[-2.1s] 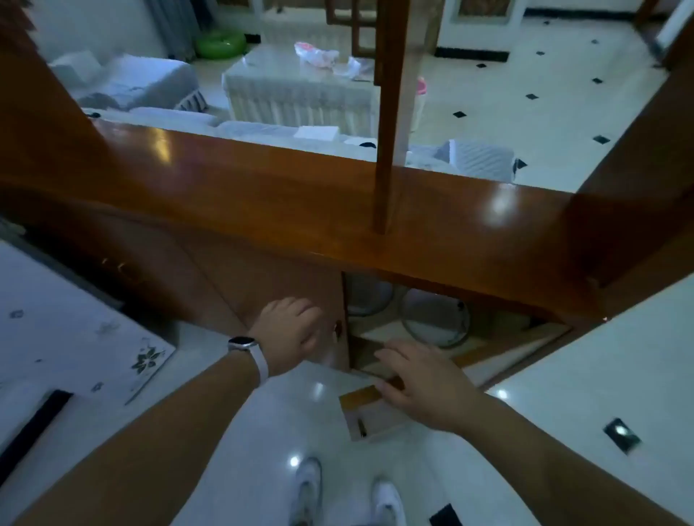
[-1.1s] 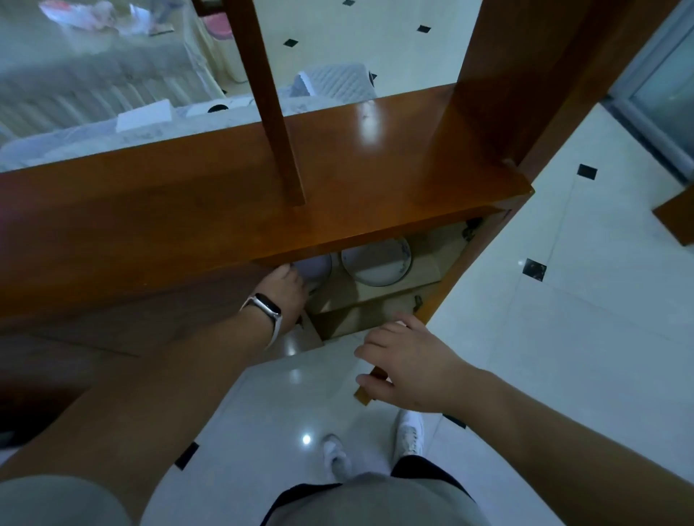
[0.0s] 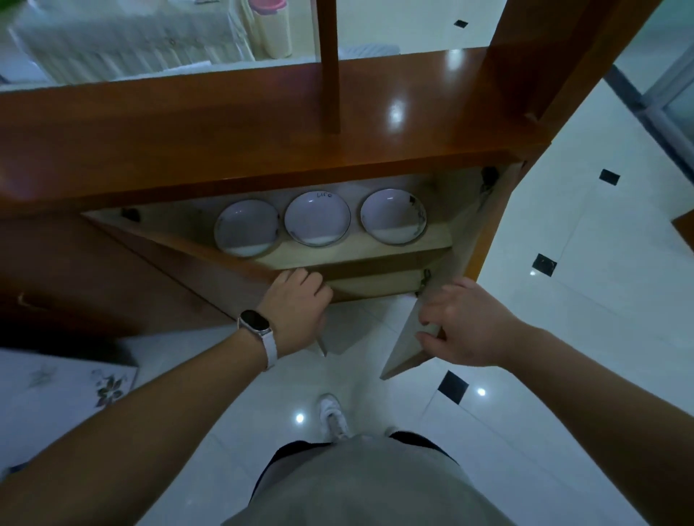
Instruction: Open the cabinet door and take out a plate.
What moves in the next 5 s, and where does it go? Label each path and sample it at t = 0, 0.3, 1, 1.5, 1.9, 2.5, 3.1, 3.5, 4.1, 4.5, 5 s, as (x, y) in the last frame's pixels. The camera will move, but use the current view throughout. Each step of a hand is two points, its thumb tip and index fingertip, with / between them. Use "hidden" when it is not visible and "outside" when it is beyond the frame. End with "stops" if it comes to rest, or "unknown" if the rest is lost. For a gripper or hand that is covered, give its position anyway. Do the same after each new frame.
wooden cabinet door, left-hinged: (217, 277) (205, 294) (183, 310) (174, 314) (157, 325) (109, 352) stops
wooden cabinet door, right-hinged: (455, 271) (462, 269) (503, 270) (498, 286) stops
white "Life" plate with cartoon rim: (247, 228) (247, 228) (247, 228) (247, 228) (247, 228) (247, 228) (247, 228) (247, 228) (247, 227) (246, 233) (238, 248)
left hand: (315, 311)/(312, 303) (296, 359)/(288, 349) (254, 395)/(233, 364) (206, 421)/(179, 393) (159, 423)/(133, 392) (177, 347)/(165, 318) (227, 286)/(217, 276) (236, 263)/(225, 259) (231, 248)/(230, 245) (231, 258)/(227, 250) (216, 275)/(206, 259)
right hand: (418, 331)/(434, 333) (469, 364)/(472, 357) (494, 371)/(483, 335) (401, 356)/(394, 320) (296, 337)/(289, 307) (252, 312)/(257, 289) (257, 278)/(262, 262) (269, 265)/(277, 253) (268, 243)/(268, 238) (269, 250)/(263, 234) (270, 263)/(256, 242)

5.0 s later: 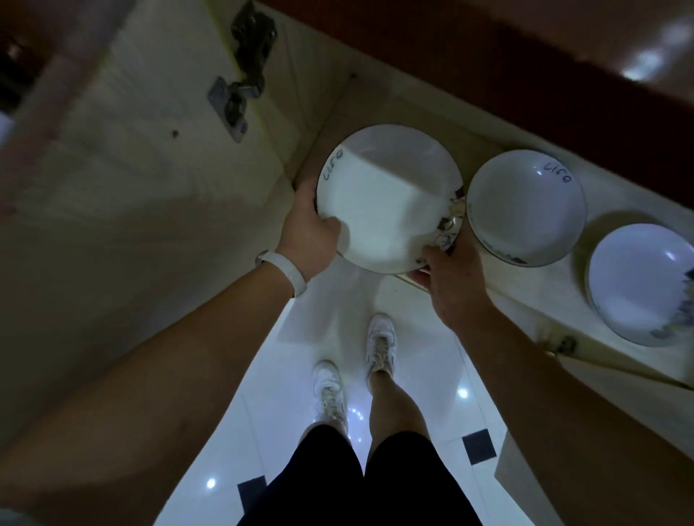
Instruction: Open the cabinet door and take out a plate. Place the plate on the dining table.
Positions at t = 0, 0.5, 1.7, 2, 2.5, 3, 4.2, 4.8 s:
white "Life" plate with cartoon rim: (390, 198) (369, 289) hidden hidden hidden hidden hidden hidden
left hand: (332, 221)/(330, 183) (299, 347)/(274, 286) unknown
right hand: (423, 257)/(427, 211) (445, 336)/(438, 312) (164, 498)/outside unknown

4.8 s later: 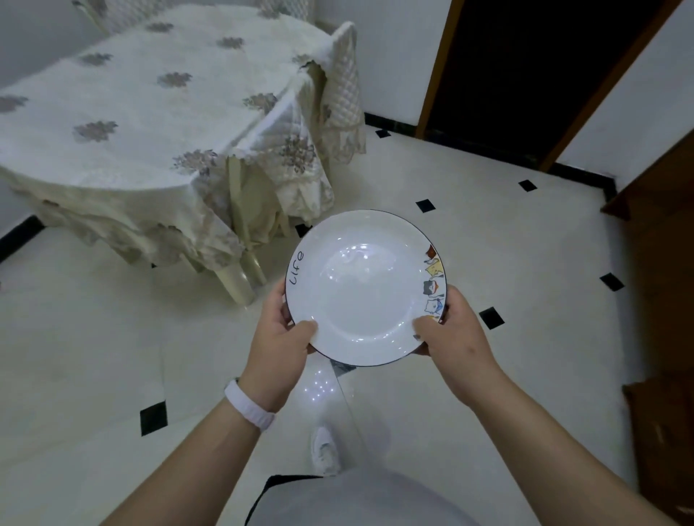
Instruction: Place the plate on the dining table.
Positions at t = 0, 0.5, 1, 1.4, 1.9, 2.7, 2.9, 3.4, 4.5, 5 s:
white "Life" plate with cartoon rim: (365, 287) (336, 209) (352, 131) (362, 90) (339, 68) (278, 35) (271, 35) (285, 20) (278, 48) (277, 50)
left hand: (310, 327)/(305, 274) (290, 233)/(282, 189) (317, 147)/(312, 110) (334, 103)/(327, 67) (313, 80)/(304, 52) (259, 49)/(247, 25) (255, 47)/(243, 27) (277, 32)/(263, 11) (272, 52)/(261, 36) (271, 53)/(263, 40)
right hand: (421, 324)/(413, 291) (379, 239)/(374, 210) (387, 151)/(382, 130) (395, 106)/(389, 85) (369, 80)/(364, 65) (305, 39)/(296, 27) (299, 39)/(290, 29) (308, 17)/(299, 14) (298, 47)/(293, 45) (297, 50)/(293, 47)

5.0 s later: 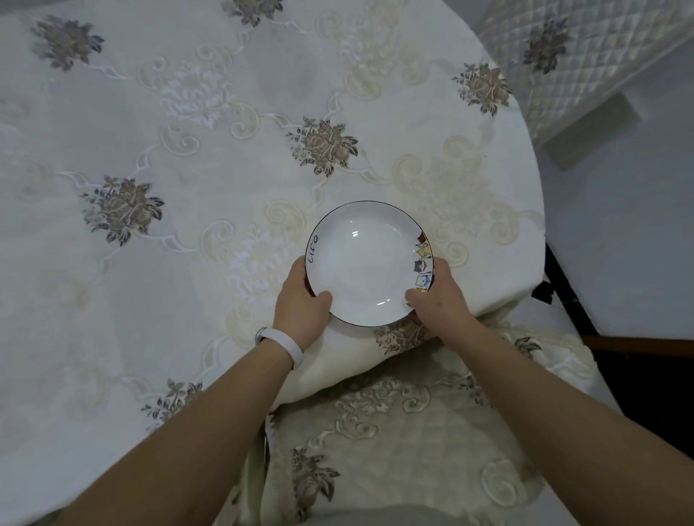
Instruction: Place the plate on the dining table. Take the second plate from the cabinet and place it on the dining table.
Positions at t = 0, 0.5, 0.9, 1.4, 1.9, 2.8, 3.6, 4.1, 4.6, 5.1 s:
left hand: (326, 294)/(327, 262) (302, 315)/(291, 282) (266, 445)/(242, 404) outside outside outside unknown
right hand: (411, 293)/(418, 266) (424, 285)/(424, 253) (361, 369)/(352, 324) outside outside outside unknown

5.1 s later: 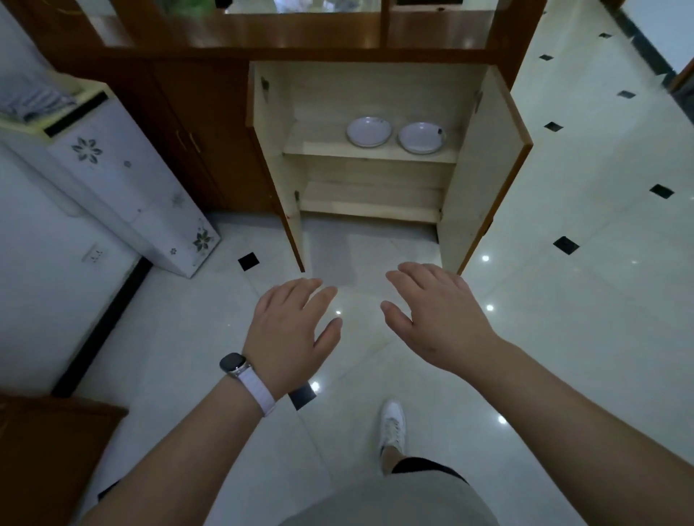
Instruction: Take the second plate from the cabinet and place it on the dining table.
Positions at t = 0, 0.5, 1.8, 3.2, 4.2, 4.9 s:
white "Life" plate with cartoon rim: (369, 131) (369, 131) (369, 131) (369, 129) (360, 131) (350, 110)
left hand: (333, 319)/(327, 295) (369, 200)/(361, 190) (328, 96)/(330, 98) (349, 135)/(345, 133) (343, 138)/(340, 127) (327, 117)/(322, 103)
right hand: (386, 301)/(391, 273) (423, 192)/(426, 182) (362, 84)/(372, 92) (378, 138)/(380, 137) (375, 140)/(377, 134) (371, 119)/(374, 111)

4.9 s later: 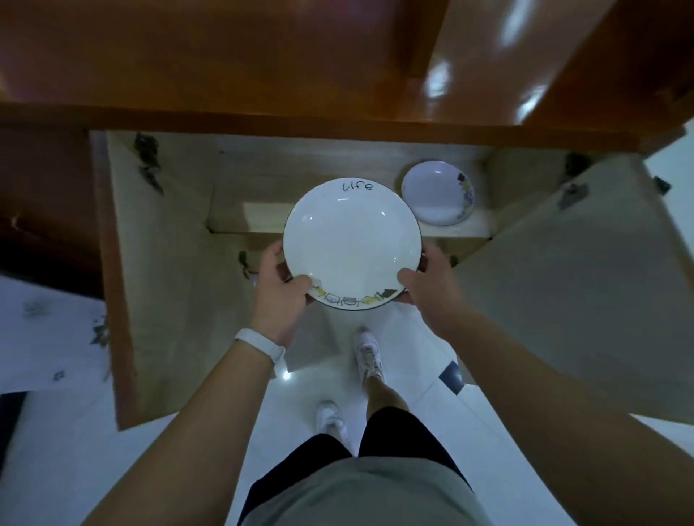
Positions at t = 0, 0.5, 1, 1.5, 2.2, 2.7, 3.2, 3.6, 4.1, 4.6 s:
white "Life" plate with cartoon rim: (352, 243) (452, 294) outside outside hidden hidden hidden hidden hidden hidden
left hand: (312, 281)/(294, 243) (373, 323)/(367, 265) (574, 456)/(607, 391) outside outside unknown
right hand: (401, 276)/(400, 248) (507, 349)/(511, 308) outside outside unknown

